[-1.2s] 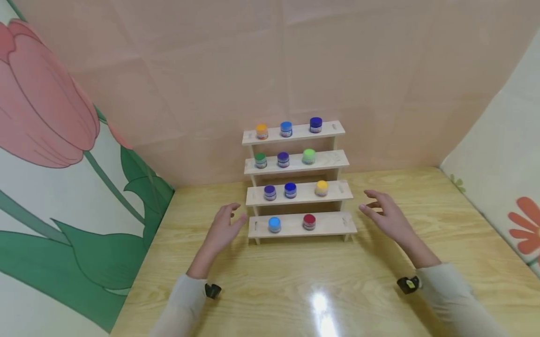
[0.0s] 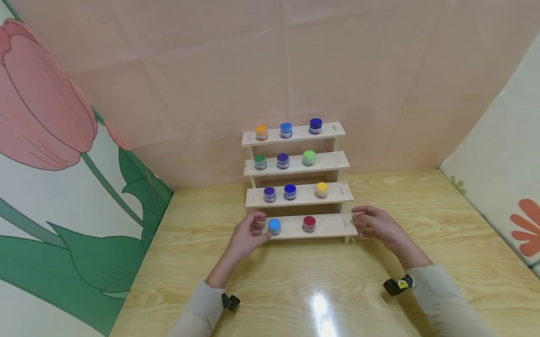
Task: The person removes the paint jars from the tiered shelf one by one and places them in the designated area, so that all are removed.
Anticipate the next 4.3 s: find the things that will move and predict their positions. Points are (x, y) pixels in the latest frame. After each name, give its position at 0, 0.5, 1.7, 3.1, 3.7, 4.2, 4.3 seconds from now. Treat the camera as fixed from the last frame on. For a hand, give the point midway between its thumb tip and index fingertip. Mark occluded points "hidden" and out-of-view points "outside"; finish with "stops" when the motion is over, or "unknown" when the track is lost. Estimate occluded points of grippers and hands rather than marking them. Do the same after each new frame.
light blue paint jar: (274, 227) (274, 226) (259, 224) (225, 209) stops
left hand: (278, 225) (283, 226) (272, 224) (238, 208) (240, 205) (236, 199) (238, 201)

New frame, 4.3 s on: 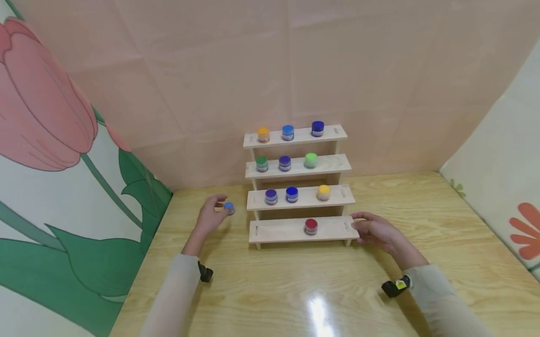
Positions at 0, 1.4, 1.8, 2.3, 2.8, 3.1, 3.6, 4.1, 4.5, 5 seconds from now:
red paint jar: (310, 227) (310, 227) (310, 227) (310, 226) (310, 226) (310, 226) (311, 226) (306, 226) (296, 228) (274, 231)
left hand: (239, 203) (301, 228) (314, 227) (322, 225) (324, 226) (325, 225) (325, 226) (321, 227) (310, 229) (288, 231)

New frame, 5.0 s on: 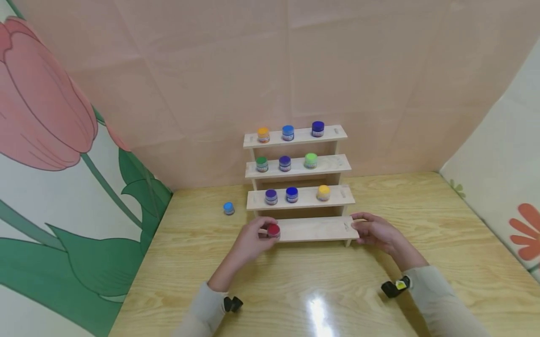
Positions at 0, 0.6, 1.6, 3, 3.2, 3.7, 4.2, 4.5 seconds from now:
red paint jar: (273, 231) (238, 224) (210, 207) stops
left hand: (288, 231) (252, 224) (223, 206) (224, 202) (225, 196) (243, 191) (264, 192) (272, 194)

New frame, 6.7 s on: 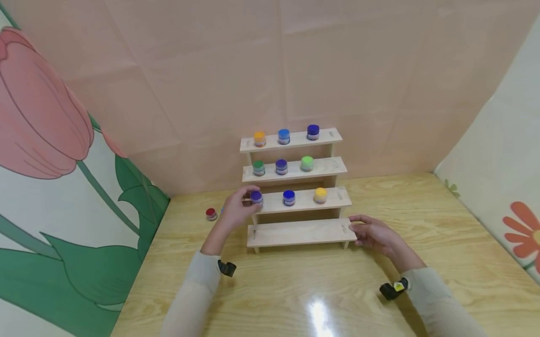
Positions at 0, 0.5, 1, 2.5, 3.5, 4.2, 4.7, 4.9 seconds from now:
purple paint jar: (256, 198) (237, 200) (212, 201) (198, 214) hidden (196, 215) stops
left hand: (270, 197) (250, 199) (224, 199) (209, 213) (236, 193) (268, 195) (282, 195) (287, 195)

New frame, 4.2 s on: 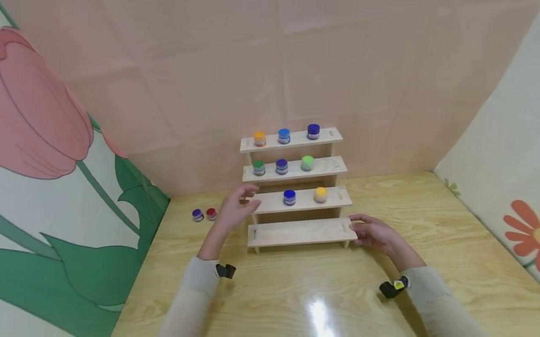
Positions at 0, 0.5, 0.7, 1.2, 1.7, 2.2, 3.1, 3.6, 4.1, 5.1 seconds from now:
dark blue paint jar: (289, 198) (289, 198) (289, 198) (289, 198) (289, 197) (289, 196) (266, 197) (246, 203) (229, 216) (222, 226)
left hand: (269, 195) (283, 195) (287, 195) (296, 195) (301, 195) (302, 195) (279, 195) (260, 203) (242, 214) (234, 225)

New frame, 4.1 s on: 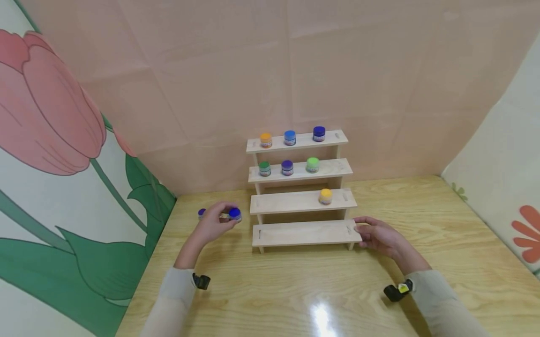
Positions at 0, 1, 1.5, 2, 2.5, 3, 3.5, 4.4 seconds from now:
dark blue paint jar: (235, 215) (227, 225) stops
left hand: (248, 214) (239, 225) (240, 227) (241, 227) (238, 218) (256, 202) (291, 197) (333, 195)

